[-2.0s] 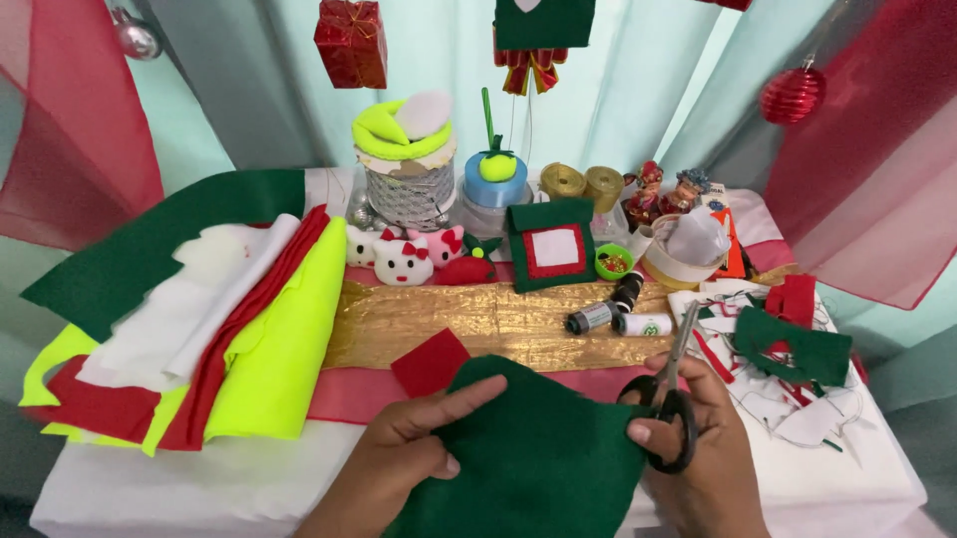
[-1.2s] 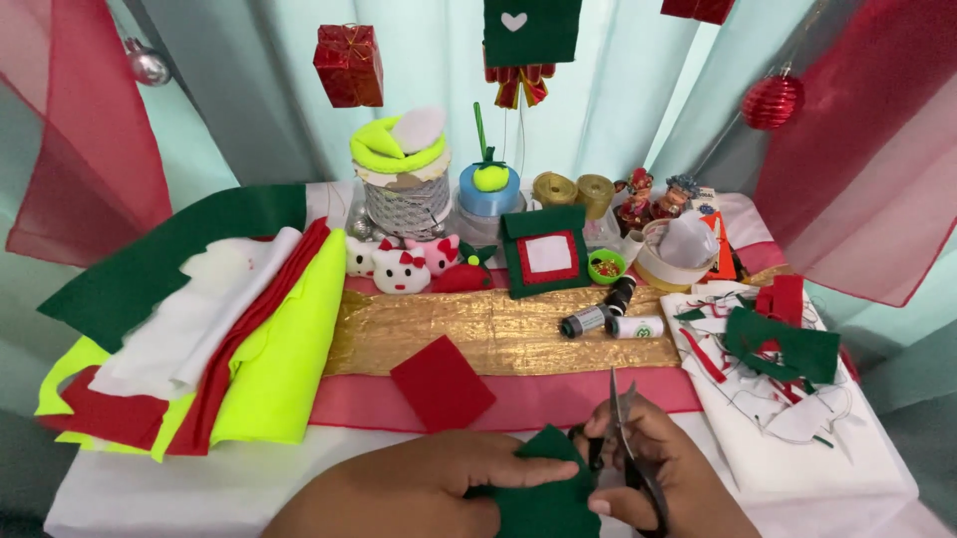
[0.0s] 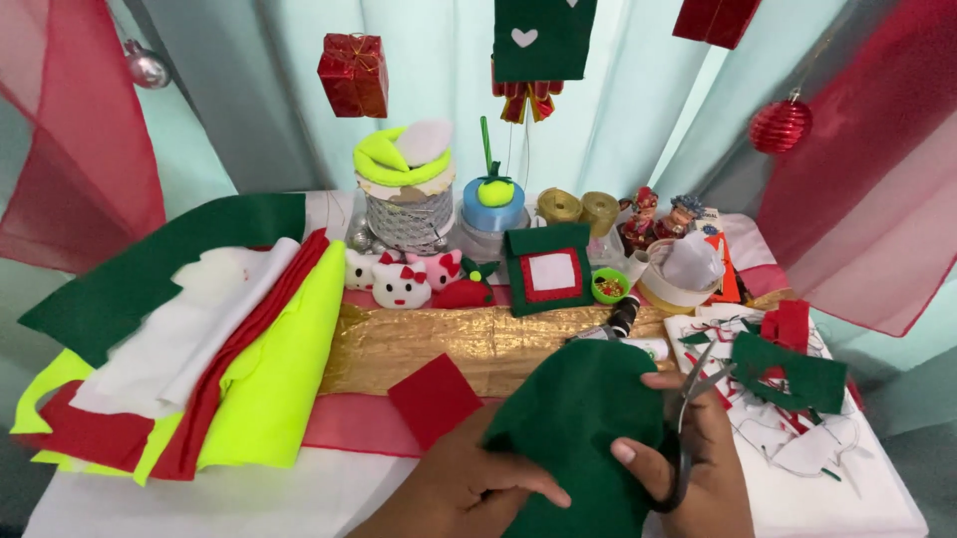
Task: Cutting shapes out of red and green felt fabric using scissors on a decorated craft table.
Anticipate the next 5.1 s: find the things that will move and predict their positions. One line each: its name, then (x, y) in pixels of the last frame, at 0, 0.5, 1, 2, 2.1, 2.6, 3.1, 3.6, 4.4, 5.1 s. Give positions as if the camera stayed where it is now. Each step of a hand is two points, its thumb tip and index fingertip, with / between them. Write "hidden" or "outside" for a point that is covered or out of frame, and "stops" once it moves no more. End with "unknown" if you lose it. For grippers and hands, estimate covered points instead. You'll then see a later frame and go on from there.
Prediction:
green felt rectangle: (580, 441) (547, 407) (462, 380) (454, 373) (455, 373) (455, 371) (460, 377) (485, 386) (492, 396) (492, 395)
black-handled scissors: (683, 407) (646, 438) (631, 493) (605, 490) (605, 490) (603, 487) (602, 479) (607, 480) (608, 482) (607, 474)
left hand: (533, 476)/(569, 479) (531, 456)/(507, 363) (429, 423)/(398, 345) (481, 439)/(400, 338) (482, 438)/(399, 336) (482, 438)/(400, 336) (486, 445)/(408, 338) (498, 456)/(429, 341) (501, 468)/(441, 350) (501, 467)/(441, 350)
right hand: (614, 441)/(646, 382) (594, 464)/(624, 396) (604, 527)/(610, 492) (569, 537)/(594, 492) (568, 536)/(594, 491) (566, 532)/(594, 489) (565, 520)/(595, 421) (565, 515)/(598, 403) stops

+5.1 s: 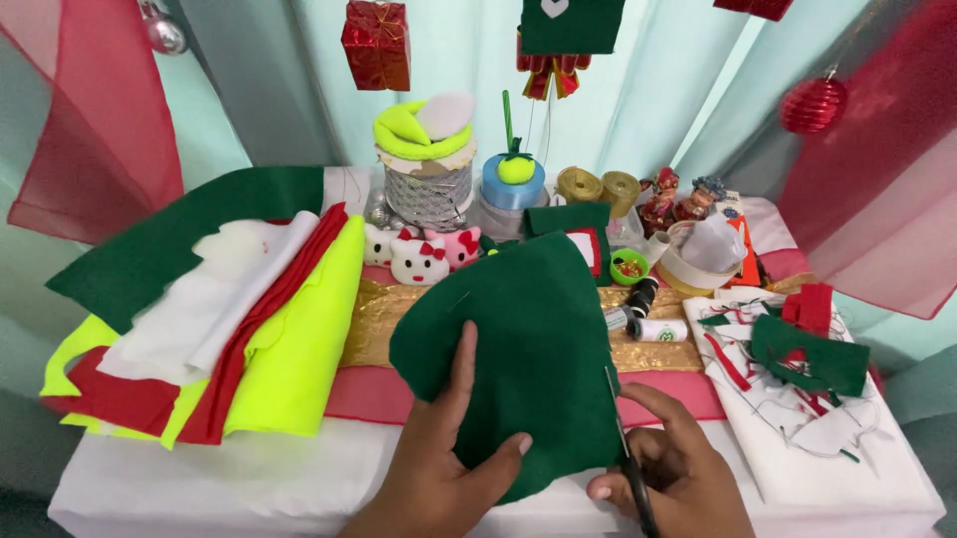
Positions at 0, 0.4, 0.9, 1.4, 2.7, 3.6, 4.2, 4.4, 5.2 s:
green felt rectangle: (517, 366) (533, 375) (530, 372) (539, 382) (563, 404) (574, 421) (576, 418) (576, 419) (586, 430)
black-handled scissors: (627, 448) (632, 439) (631, 436) (637, 446) (650, 424) (662, 420) (660, 414) (668, 417) (674, 404)
left hand: (526, 437)/(466, 321) (535, 444)/(483, 325) (535, 442)/(478, 325) (538, 451)/(490, 327) (550, 465)/(522, 343) (563, 482)/(540, 359) (563, 481)/(541, 355) (565, 483)/(541, 357) (572, 495)/(557, 370)
right hand: (588, 480)/(617, 386) (589, 464)/(622, 368) (591, 466)/(625, 381) (602, 465)/(624, 367) (608, 443)/(642, 359) (625, 434)/(672, 334) (627, 433)/(671, 348) (642, 437)/(675, 339) (636, 422)/(686, 343)

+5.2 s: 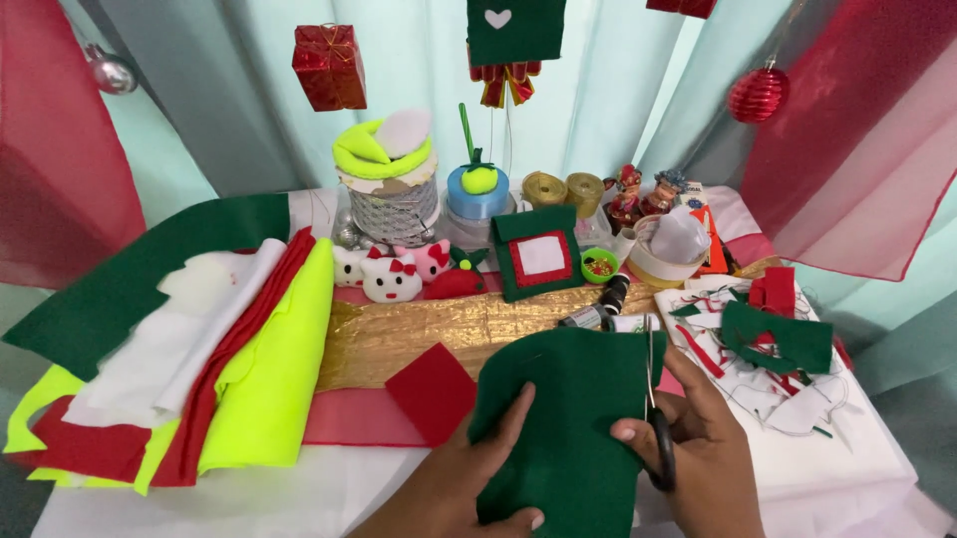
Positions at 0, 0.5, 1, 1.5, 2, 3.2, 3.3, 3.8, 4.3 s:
green felt rectangle: (565, 439) (536, 422) (532, 418) (543, 441) (546, 445) (587, 471) (578, 462) (625, 461) (544, 420)
black-handled scissors: (652, 403) (820, 365) (812, 439) (786, 449) (686, 391) (741, 387) (741, 386) (766, 388) (696, 415)
thin green felt strip: (658, 363) (843, 330) (796, 391) (816, 396) stops
left hand: (554, 509)/(535, 381) (533, 480)/(507, 364) (528, 477)/(499, 357) (516, 467)/(517, 376) (486, 432)/(507, 377) (493, 443)/(483, 366) (478, 414)/(469, 335) (585, 494)/(514, 370) (554, 447)/(531, 378)
right hand: (616, 426)/(660, 342) (762, 362)/(823, 319) (760, 450)/(814, 384) (726, 471)/(736, 419) (633, 404)/(655, 377) (684, 392)/(718, 371) (686, 394)/(720, 371) (715, 376)/(741, 366) (699, 457)/(653, 394)

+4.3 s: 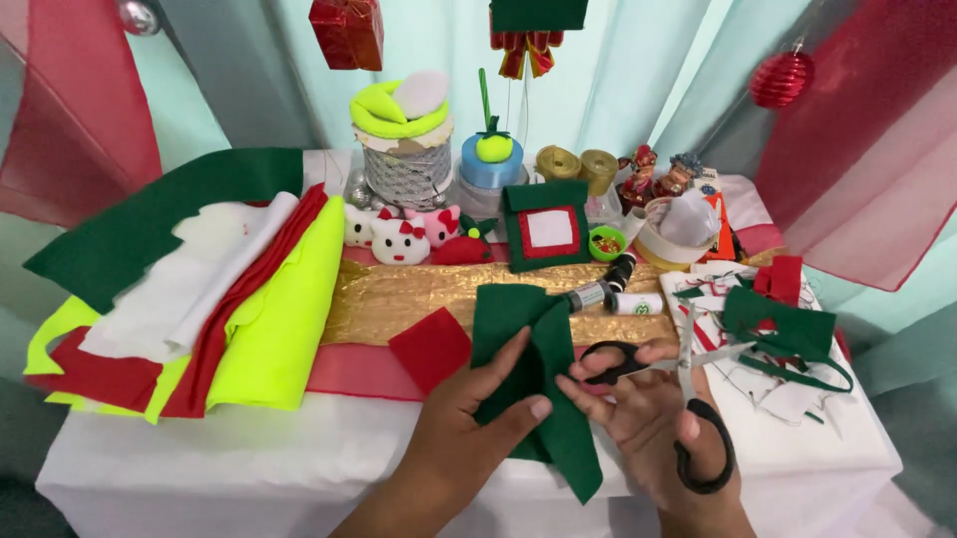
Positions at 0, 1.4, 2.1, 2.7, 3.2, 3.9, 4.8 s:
green felt rectangle: (535, 377) (579, 395) (579, 392) (586, 347) (569, 352) (547, 341) (516, 364)
black-handled scissors: (682, 374) (586, 281) stops
left hand: (544, 401)/(526, 339) (535, 405)/(537, 338) (550, 412)/(547, 375) (548, 418)/(499, 316) (500, 371)/(508, 340) (492, 382)/(379, 301) (496, 385)/(472, 316)
right hand: (682, 415)/(644, 358) (625, 349)/(610, 343) (646, 350)/(641, 311) (668, 348)/(661, 350) (661, 363)/(653, 356) (595, 387)/(603, 345) (570, 402)/(571, 430)

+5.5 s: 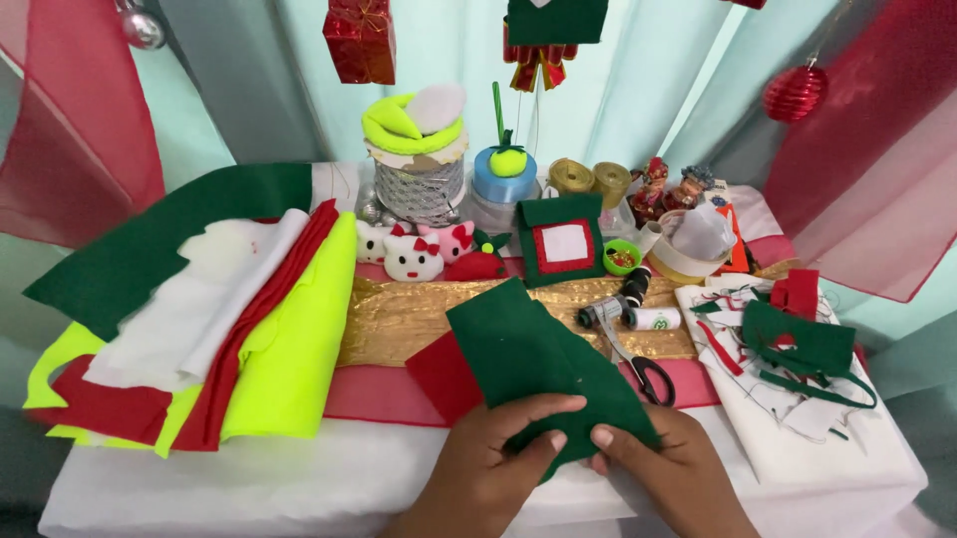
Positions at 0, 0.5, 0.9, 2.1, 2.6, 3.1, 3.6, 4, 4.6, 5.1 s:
green felt rectangle: (546, 374) (513, 364) (500, 354) (617, 376) (598, 430) (620, 374) (644, 405) (606, 394) (486, 311) (427, 305)
black-handled scissors: (622, 353) (619, 350) (619, 355) (768, 382) (698, 384) (788, 334) (769, 333) (774, 345) (699, 358) (606, 426)
left hand: (564, 438)/(583, 403) (543, 406)/(538, 358) (525, 400)/(518, 336) (630, 476)/(608, 367) (591, 439)/(541, 322) (587, 410)/(510, 313) (617, 459)/(673, 427) (579, 435)/(602, 372) (489, 375)/(491, 324) (476, 390)/(405, 308)
right hand: (595, 429)/(597, 462) (621, 403)/(628, 362) (612, 389)/(632, 363) (717, 395)/(726, 348) (640, 447)/(662, 371) (721, 347)/(778, 312) (703, 346)/(749, 309) (699, 355)/(757, 325) (648, 378)/(659, 338) (578, 474)/(577, 431)

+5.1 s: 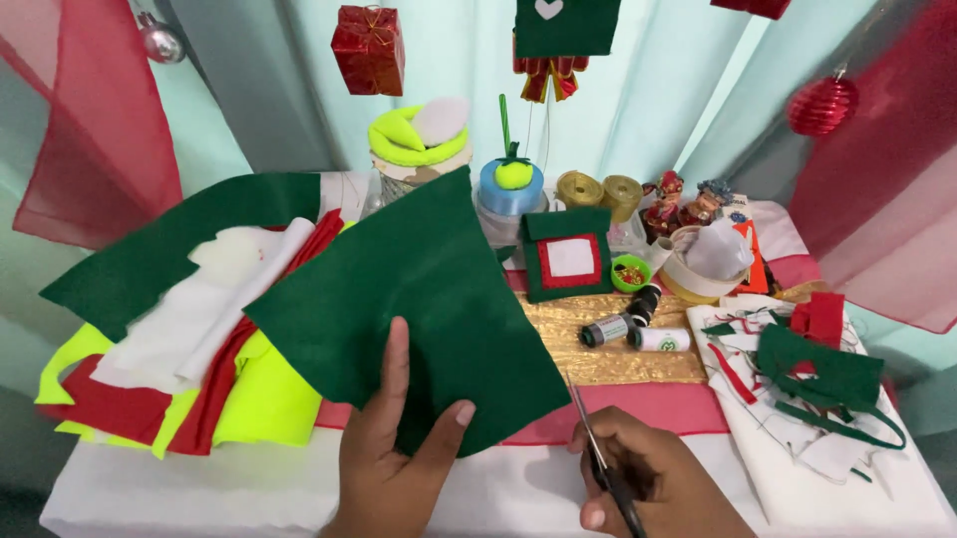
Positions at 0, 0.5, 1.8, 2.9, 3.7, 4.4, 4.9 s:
green felt rectangle: (419, 321) (411, 313) (425, 321) (453, 335) (451, 335) (444, 330) (465, 339)
black-handled scissors: (598, 456) (596, 467) (600, 464) (615, 469) (606, 462) (603, 452) (614, 465)
left hand: (465, 410)/(396, 323) (468, 423)/(389, 332) (466, 416)/(397, 322) (481, 438)/(443, 352) (466, 428)/(436, 351) (462, 428)/(429, 350) (472, 435)/(448, 355)

